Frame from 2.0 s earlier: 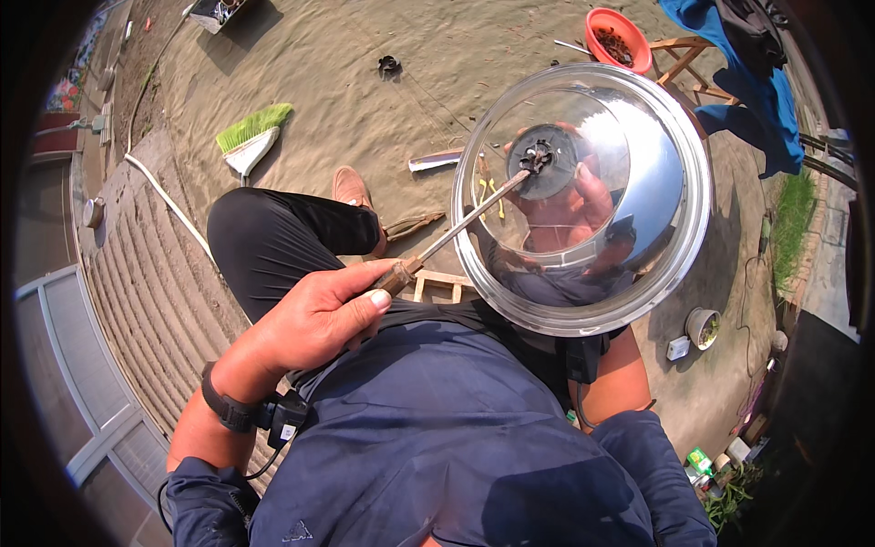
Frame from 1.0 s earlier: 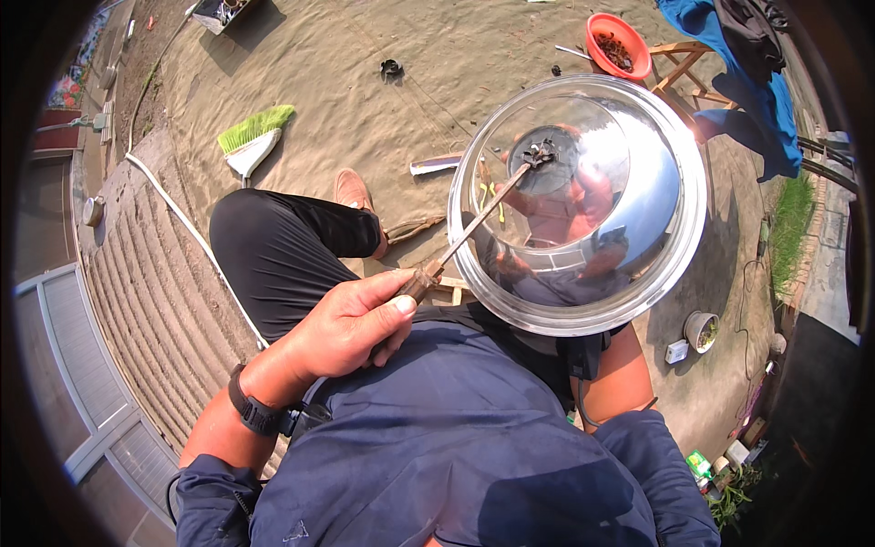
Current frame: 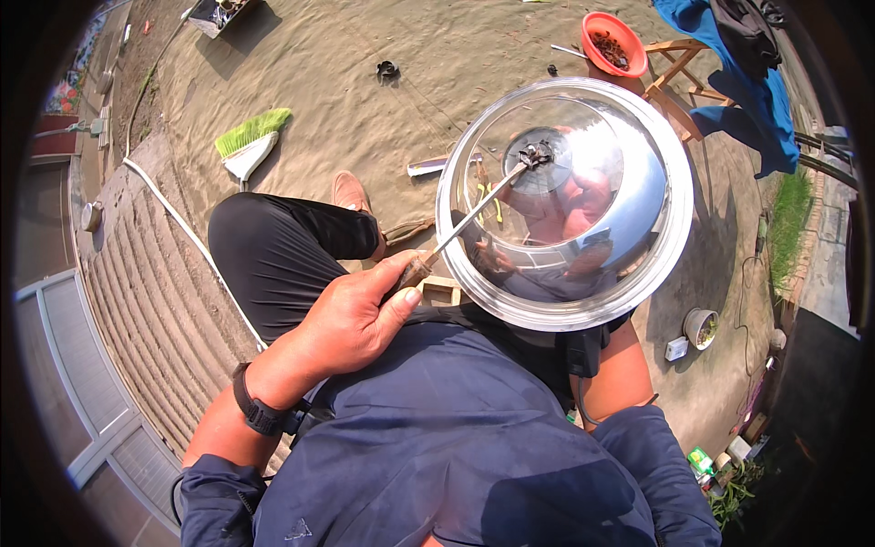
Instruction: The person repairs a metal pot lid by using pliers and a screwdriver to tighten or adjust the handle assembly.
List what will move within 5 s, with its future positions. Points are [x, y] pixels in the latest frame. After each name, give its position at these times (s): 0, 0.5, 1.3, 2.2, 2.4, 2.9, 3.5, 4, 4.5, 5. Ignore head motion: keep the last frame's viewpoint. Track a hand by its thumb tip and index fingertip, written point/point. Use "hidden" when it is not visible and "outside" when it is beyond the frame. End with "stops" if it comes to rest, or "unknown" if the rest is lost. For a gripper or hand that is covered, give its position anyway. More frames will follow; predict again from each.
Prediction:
steel and glass pot lid: [565, 204] [566, 196] [542, 170] [515, 141] [516, 141] [517, 140] [518, 141] [518, 136] [520, 136] [531, 141]
long screwdriver: [455, 232] [462, 234] [442, 206] [433, 195] [432, 196] [433, 193] [429, 178] [434, 183] [443, 184] [366, 147]
black plastic knob base disc: [537, 160] [539, 153] [506, 127] [488, 105] [487, 105] [488, 104] [497, 100] [494, 95] [503, 92] [514, 96]
left hand: [411, 295]/[423, 255] [433, 295]/[440, 250] [412, 277]/[416, 247] [412, 264]/[422, 242] [412, 261]/[424, 240] [405, 252]/[425, 240] [400, 248]/[399, 218] [410, 244]/[429, 238] [413, 236]/[441, 236] [368, 190]/[369, 184]
right hand: [628, 171]/[556, 136] [628, 170]/[551, 136] [652, 191]/[581, 143] [583, 200]/[550, 136] [583, 198]/[551, 135] [580, 199]/[548, 137] [576, 195]/[555, 136] [569, 198]/[550, 133] [578, 195]/[558, 139] [591, 189]/[570, 135]

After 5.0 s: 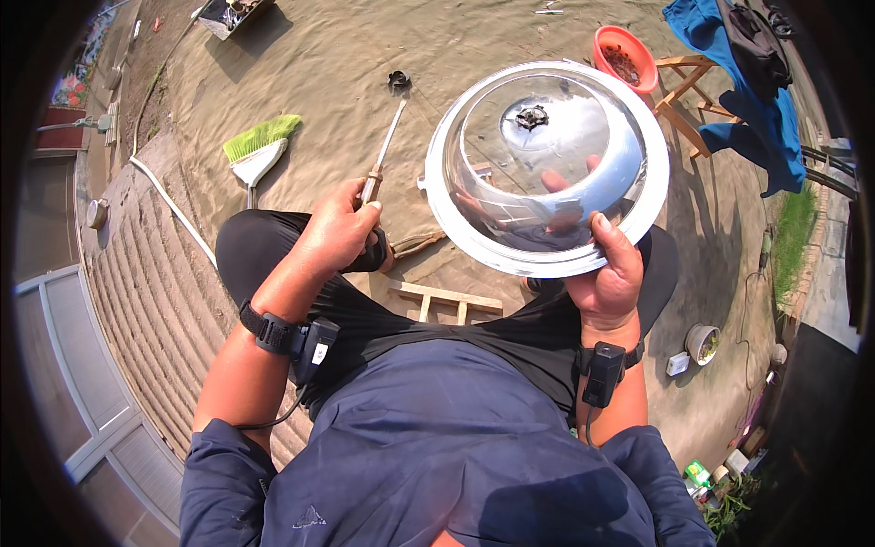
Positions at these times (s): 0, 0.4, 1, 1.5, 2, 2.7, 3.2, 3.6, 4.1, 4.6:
steel and glass pot lid: [547, 168] [571, 156] [555, 143] [551, 150] [549, 139] [445, 135] [452, 147] [485, 169] [452, 221] [449, 233]
long screwdriver: [379, 164] [422, 208] hidden hidden hidden hidden hidden [453, 246] stops
black plastic knob base disc: [532, 122] [540, 131] [500, 146] [491, 153] [488, 152] [461, 129] [462, 150] [479, 172] [452, 225] [446, 236]
left hand: [380, 208]/[381, 201] [409, 230]/[406, 214] [487, 164]/[486, 115] [481, 159]/[479, 133] [485, 157]/[478, 129] [369, 147]/[420, 112] [332, 162]/[381, 121] [424, 182]/[423, 128] [456, 257]/[451, 194] [448, 258]/[442, 207]
right hand: [604, 221]/[585, 163] [620, 226]/[595, 171] [577, 239]/[576, 229] [570, 261]/[563, 250] [541, 260]/[535, 231] [492, 241]/[472, 204] [582, 173]/[623, 142] [566, 196]/[571, 170] [531, 244]/[533, 218] [524, 250]/[523, 225]

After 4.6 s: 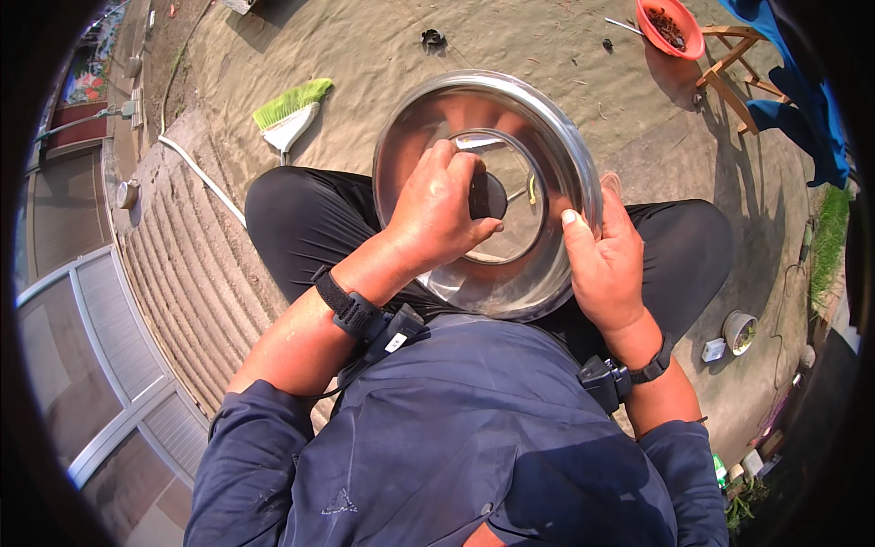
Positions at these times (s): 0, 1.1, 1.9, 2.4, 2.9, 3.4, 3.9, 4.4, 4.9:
steel and glass pot lid: [488, 194] [475, 192] [470, 190] [480, 175] [495, 159] [494, 151] [483, 149] [474, 165] [473, 174]
black plastic knob base disc: [485, 197] [478, 201] [471, 203] [479, 186] [494, 165] [491, 155] [485, 149] [479, 166] [462, 160]
left hand: [487, 220]/[480, 166] [470, 217]/[484, 173] [465, 217]/[467, 179] [453, 248]/[442, 240] [383, 196]/[363, 186] [484, 192]/[461, 155] [491, 183]/[466, 155] [472, 197]/[476, 147] [462, 204]/[479, 158]
right hand: [569, 215]/[569, 188] [561, 216]/[557, 186] [558, 211]/[552, 181] [571, 209]/[567, 174] [593, 199]/[593, 174] [586, 195]/[583, 173] [569, 198]/[568, 184] [562, 204]/[560, 172] [554, 208]/[550, 172]

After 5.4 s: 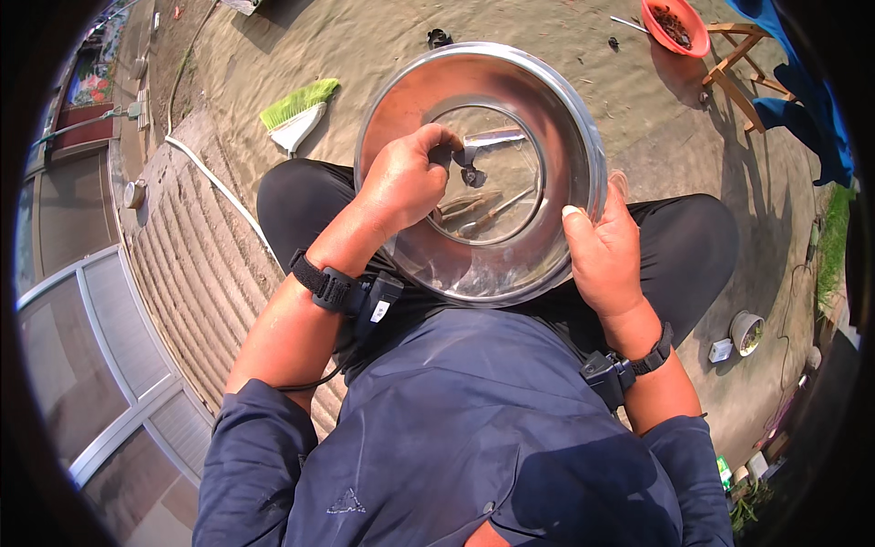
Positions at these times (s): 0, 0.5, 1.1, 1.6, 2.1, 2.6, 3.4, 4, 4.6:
steel and glass pot lid: [480, 174] [475, 172] [476, 172] [472, 173] [473, 175] [472, 178] [472, 176] [496, 154] [499, 150]
black plastic knob base disc: [453, 155] [456, 176] [460, 180] [463, 177] [462, 177] [467, 182] [457, 179] [306, 145] hidden
left hand: [429, 171]/[452, 151] [449, 190]/[469, 149] [462, 192]/[446, 178] [471, 192]/[450, 188] [476, 181]/[443, 191] [465, 194]/[447, 187] [458, 190]/[445, 188] [335, 147]/[337, 144] [484, 158]/[489, 142]
right hand: [572, 207]/[566, 168] [572, 209]/[565, 175] [567, 209]/[563, 184] [565, 215]/[559, 183] [566, 222]/[555, 172] [567, 224]/[560, 187] [567, 223]/[557, 174] [603, 197]/[601, 171] [619, 193]/[615, 163]

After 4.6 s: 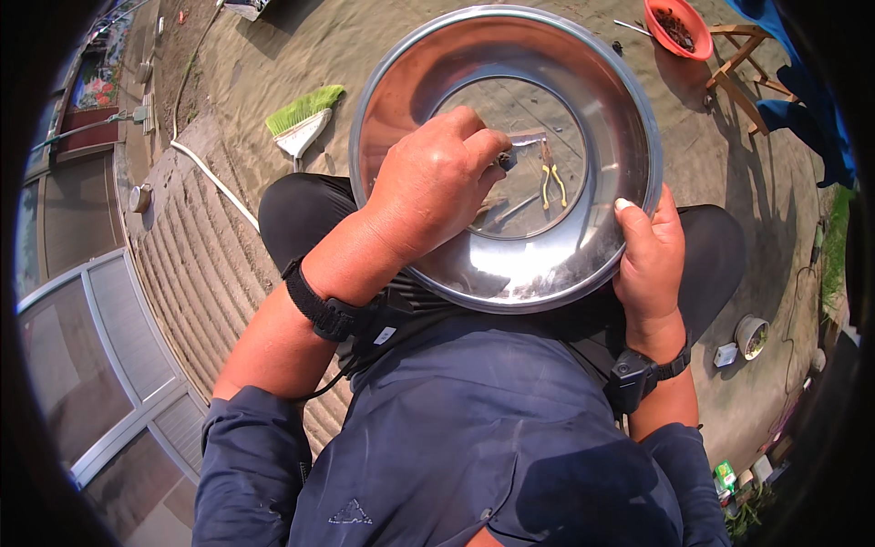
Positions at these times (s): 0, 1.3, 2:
left hand: [491, 167]/[496, 151] [478, 180]/[482, 172] [477, 190]/[470, 178]
right hand: [625, 202]/[621, 171] [610, 211]/[603, 174] [606, 211]/[602, 172]

